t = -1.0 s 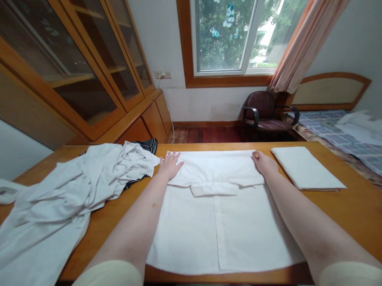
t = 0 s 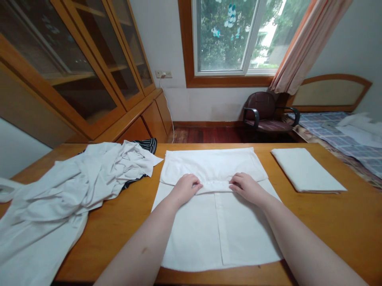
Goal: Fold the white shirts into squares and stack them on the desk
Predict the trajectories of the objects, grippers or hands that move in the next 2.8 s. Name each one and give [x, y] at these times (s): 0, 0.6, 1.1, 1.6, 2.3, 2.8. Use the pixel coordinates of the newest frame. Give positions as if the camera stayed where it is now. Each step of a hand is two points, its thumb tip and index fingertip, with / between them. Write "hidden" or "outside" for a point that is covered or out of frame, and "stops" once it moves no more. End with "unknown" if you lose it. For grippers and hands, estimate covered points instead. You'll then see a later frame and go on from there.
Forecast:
left hand: [202, 184]/[200, 187] [200, 183]/[197, 183] [203, 189]/[200, 186] [199, 188]/[199, 189] [196, 189]/[198, 193] [197, 194]/[197, 195]

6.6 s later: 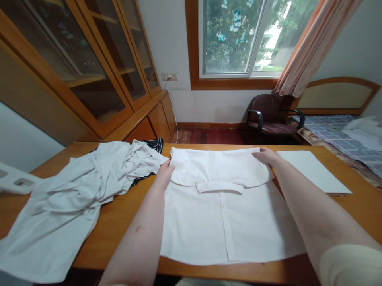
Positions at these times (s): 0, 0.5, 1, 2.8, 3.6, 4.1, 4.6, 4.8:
white collared shirt: [222, 199] [222, 199] [222, 199] [226, 192] [224, 196] [224, 198] [222, 190] [220, 175]
left hand: [174, 167]/[176, 161] [178, 170]/[175, 160] [182, 174]/[181, 167] [169, 179]/[170, 182] [172, 195]/[173, 198] [169, 204]/[171, 202] [170, 194]/[170, 191] [173, 180]/[174, 176]
right hand: [252, 152]/[256, 152] [258, 164]/[255, 159] [256, 167]/[258, 165] [283, 178]/[277, 178] [279, 194]/[282, 202] [283, 203]/[280, 203] [273, 195]/[277, 199] [265, 181]/[269, 183]

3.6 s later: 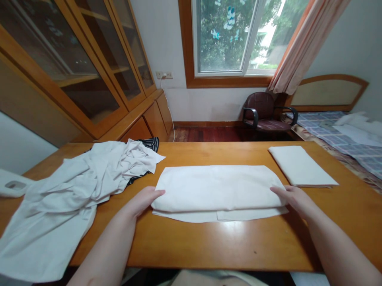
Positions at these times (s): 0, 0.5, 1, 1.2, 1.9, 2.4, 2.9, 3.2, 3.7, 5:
white collared shirt: [218, 191] [218, 193] [217, 186] [215, 172] [216, 165] [215, 166] stops
left hand: [168, 192]/[169, 195] [165, 201]/[168, 199] [167, 191]/[167, 189] [169, 177]/[170, 174] [170, 165]/[169, 169] [168, 166]/[169, 168] [171, 167]/[168, 170] [170, 166]/[168, 168] [170, 167]/[168, 168] [190, 171]/[188, 161]
right hand: [271, 188]/[274, 195] [275, 196]/[272, 196] [266, 189]/[270, 192] [259, 176]/[262, 178] [264, 162]/[263, 169] [263, 166]/[264, 166] [261, 167]/[264, 169] [262, 166]/[265, 169] [262, 166]/[265, 171] [250, 168]/[250, 161]

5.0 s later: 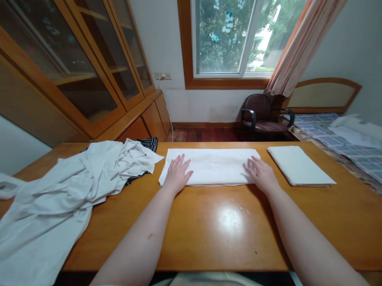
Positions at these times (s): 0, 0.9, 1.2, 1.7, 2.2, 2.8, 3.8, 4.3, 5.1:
white collared shirt: [213, 167] [215, 167] [214, 166] [214, 167] [211, 168] [210, 168] [210, 175] [212, 175] [215, 173]
right hand: [249, 168]/[249, 161] [204, 173]/[204, 159] [226, 157]/[232, 149] [235, 157]/[242, 149] [233, 159]/[236, 151] [233, 160]/[236, 151] [235, 161]/[238, 151] [205, 182]/[208, 167] [201, 185]/[205, 169]

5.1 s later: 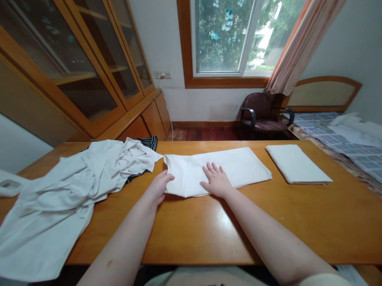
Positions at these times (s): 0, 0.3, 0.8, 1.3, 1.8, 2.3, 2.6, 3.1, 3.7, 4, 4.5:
white collared shirt: [214, 172] [223, 169] [229, 167] [222, 172] [218, 179] [218, 178] [215, 170] [217, 167] [217, 162] [214, 163] [212, 165]
left hand: [176, 178]/[178, 172] [198, 169]/[201, 161] [220, 169]/[220, 165] [192, 161]/[191, 155] [192, 183]/[196, 169] [193, 188]/[199, 178] [198, 191]/[201, 178] [199, 190]/[202, 181] [198, 172]/[197, 171] [199, 172]/[197, 167] [197, 177]/[192, 159]
right hand: [200, 183]/[204, 167] [210, 169]/[206, 165] [227, 161]/[218, 157] [221, 175]/[218, 167] [225, 176]/[224, 169] [225, 183]/[234, 183] [226, 171]/[229, 174] [232, 171]/[236, 173] [240, 162]/[240, 164] [231, 166]/[231, 168] [230, 167]/[229, 166]

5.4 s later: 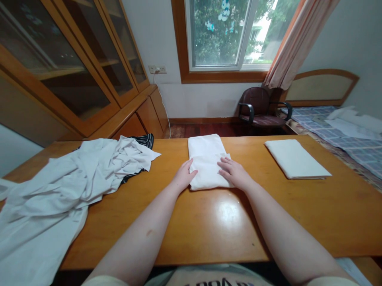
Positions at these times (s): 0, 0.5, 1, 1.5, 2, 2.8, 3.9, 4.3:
left hand: [196, 171]/[193, 159] [192, 171]/[190, 169] [196, 182]/[195, 164] [195, 173]/[192, 160] [198, 173]/[196, 160] [197, 169]/[199, 161] [211, 190]/[203, 165] [206, 182]/[200, 163]

